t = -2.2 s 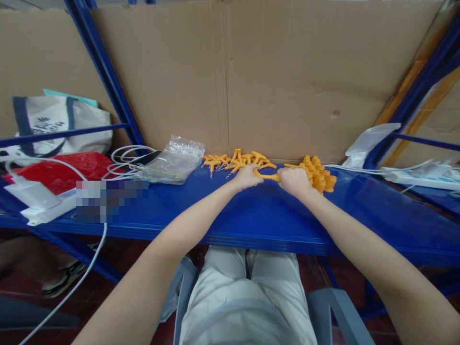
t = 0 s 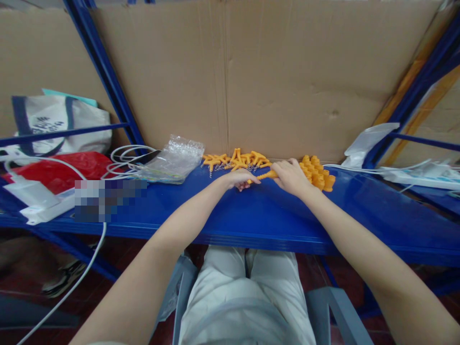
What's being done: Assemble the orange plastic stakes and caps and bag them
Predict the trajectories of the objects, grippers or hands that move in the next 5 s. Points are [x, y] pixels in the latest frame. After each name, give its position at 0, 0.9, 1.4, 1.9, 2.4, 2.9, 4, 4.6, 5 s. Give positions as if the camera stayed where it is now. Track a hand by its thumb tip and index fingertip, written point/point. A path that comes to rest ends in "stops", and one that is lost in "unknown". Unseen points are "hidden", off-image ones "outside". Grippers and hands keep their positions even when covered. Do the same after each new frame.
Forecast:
orange plastic cap: [273, 174] [273, 174] [276, 170] [288, 166] [291, 170] stops
orange T-handled spiral stake: [257, 178] [258, 175] [260, 175] [250, 170] [250, 169] [253, 172] [253, 175] [259, 175] [257, 172]
left hand: [261, 183]/[257, 185] [257, 179]/[255, 172] [259, 179]/[253, 180] [250, 173]/[248, 174] [247, 173]/[248, 174] [248, 175]/[250, 175] [248, 176]/[255, 170] [261, 182]/[264, 173] [259, 179]/[261, 172]
right hand: [272, 174]/[270, 172] [273, 174]/[271, 171] [277, 168]/[273, 167] [281, 167]/[284, 166] [285, 173]/[282, 169] [288, 171]/[285, 168] [290, 173]/[291, 171] [290, 177]/[293, 172] [291, 178]/[293, 172]

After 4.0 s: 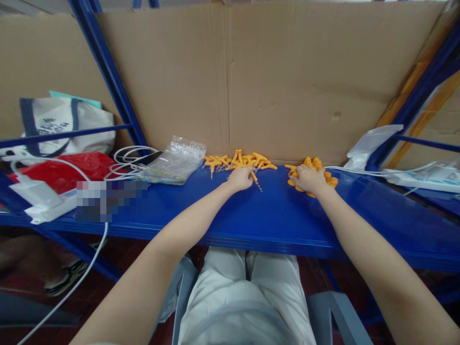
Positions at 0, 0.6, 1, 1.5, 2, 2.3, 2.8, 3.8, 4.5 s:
orange plastic cap: hidden hidden hidden hidden hidden hidden hidden [277, 160] [267, 165]
left hand: [249, 177]/[256, 171] [262, 183]/[265, 174] [261, 180]/[262, 173] [262, 182]/[265, 178] [258, 182]/[259, 184] [257, 182]/[259, 184] [258, 183]/[260, 185] [256, 170]/[253, 150] [247, 165]/[249, 149]
right hand: [291, 175]/[292, 173] [292, 179]/[294, 174] [292, 180]/[294, 173] [293, 174]/[295, 170] [282, 171]/[281, 171] [284, 170]/[286, 172] [279, 165]/[279, 168] [277, 162]/[270, 154] [270, 155]/[272, 169]

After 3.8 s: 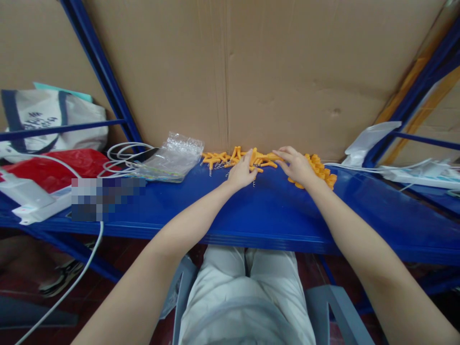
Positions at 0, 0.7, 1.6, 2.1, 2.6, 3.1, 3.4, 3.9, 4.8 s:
orange plastic cap: [276, 157] [267, 162] [278, 179] [271, 174] [271, 175] [271, 174] [269, 175] [265, 176] [265, 173]
left hand: [255, 167]/[253, 147] [246, 163]/[248, 146] [254, 161]/[268, 146] [254, 170]/[260, 155] [252, 169]/[258, 155] [253, 167]/[262, 149] [254, 174]/[255, 159] [246, 173]/[248, 163] [246, 175]/[247, 171]
right hand: [277, 159]/[270, 151] [269, 152]/[271, 166] [265, 176]/[270, 184] [270, 176]/[270, 178] [269, 177]/[270, 176] [270, 178]/[270, 181] [269, 177]/[271, 175] [261, 178]/[265, 173] [264, 176]/[264, 168]

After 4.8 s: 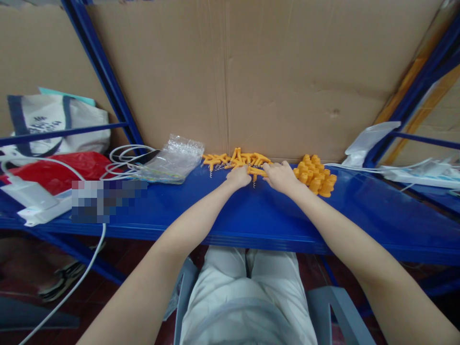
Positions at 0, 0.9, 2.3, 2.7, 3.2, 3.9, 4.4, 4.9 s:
right hand: [264, 176]/[264, 169] [269, 175]/[266, 169] [255, 182]/[249, 175] [259, 178]/[259, 173] [261, 183]/[260, 175] [263, 183]/[260, 176] stops

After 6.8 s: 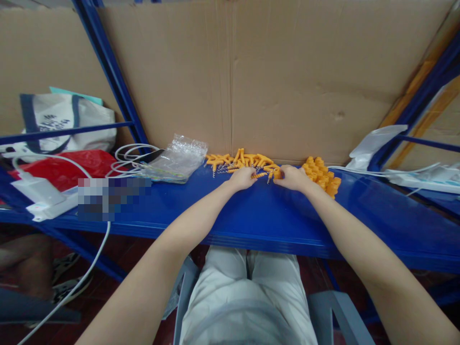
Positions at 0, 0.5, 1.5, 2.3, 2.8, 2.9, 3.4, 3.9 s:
left hand: [254, 179]/[254, 178] [256, 179]/[256, 179] [258, 180]/[254, 171] [255, 173]/[254, 168] stops
right hand: [275, 179]/[277, 176] [283, 176]/[279, 169] [279, 177]/[272, 173] [275, 178]/[272, 169] [278, 167]/[279, 170] [278, 165]/[279, 172] [276, 163]/[280, 177] [277, 160]/[278, 179]

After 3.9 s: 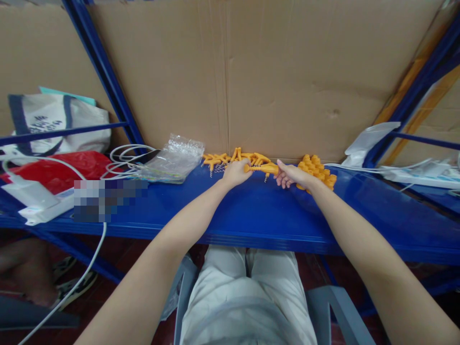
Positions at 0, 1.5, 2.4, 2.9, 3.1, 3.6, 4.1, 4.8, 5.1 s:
orange T-handled spiral stake: [251, 169] [252, 168] [252, 168] [252, 168] [252, 168] [256, 171] [257, 170] [256, 161] [273, 154]
orange plastic cap: [270, 169] [269, 168] [269, 168] [271, 168] [270, 168] [273, 170] [274, 170] [273, 162] [286, 159]
left hand: [250, 171]/[249, 167] [254, 171]/[249, 167] [254, 171]/[249, 167] [255, 170]/[251, 167] [256, 171]/[251, 167] [261, 174]/[256, 173] [260, 172]/[255, 167] [255, 167]/[254, 153] [264, 177]/[267, 167]
right hand: [274, 158]/[275, 177] [273, 159]/[273, 174] [269, 168]/[277, 175] [270, 160]/[282, 175] [271, 160]/[280, 174] [277, 161]/[278, 171] [279, 161]/[283, 170] [271, 160]/[275, 161] [278, 161]/[280, 156]

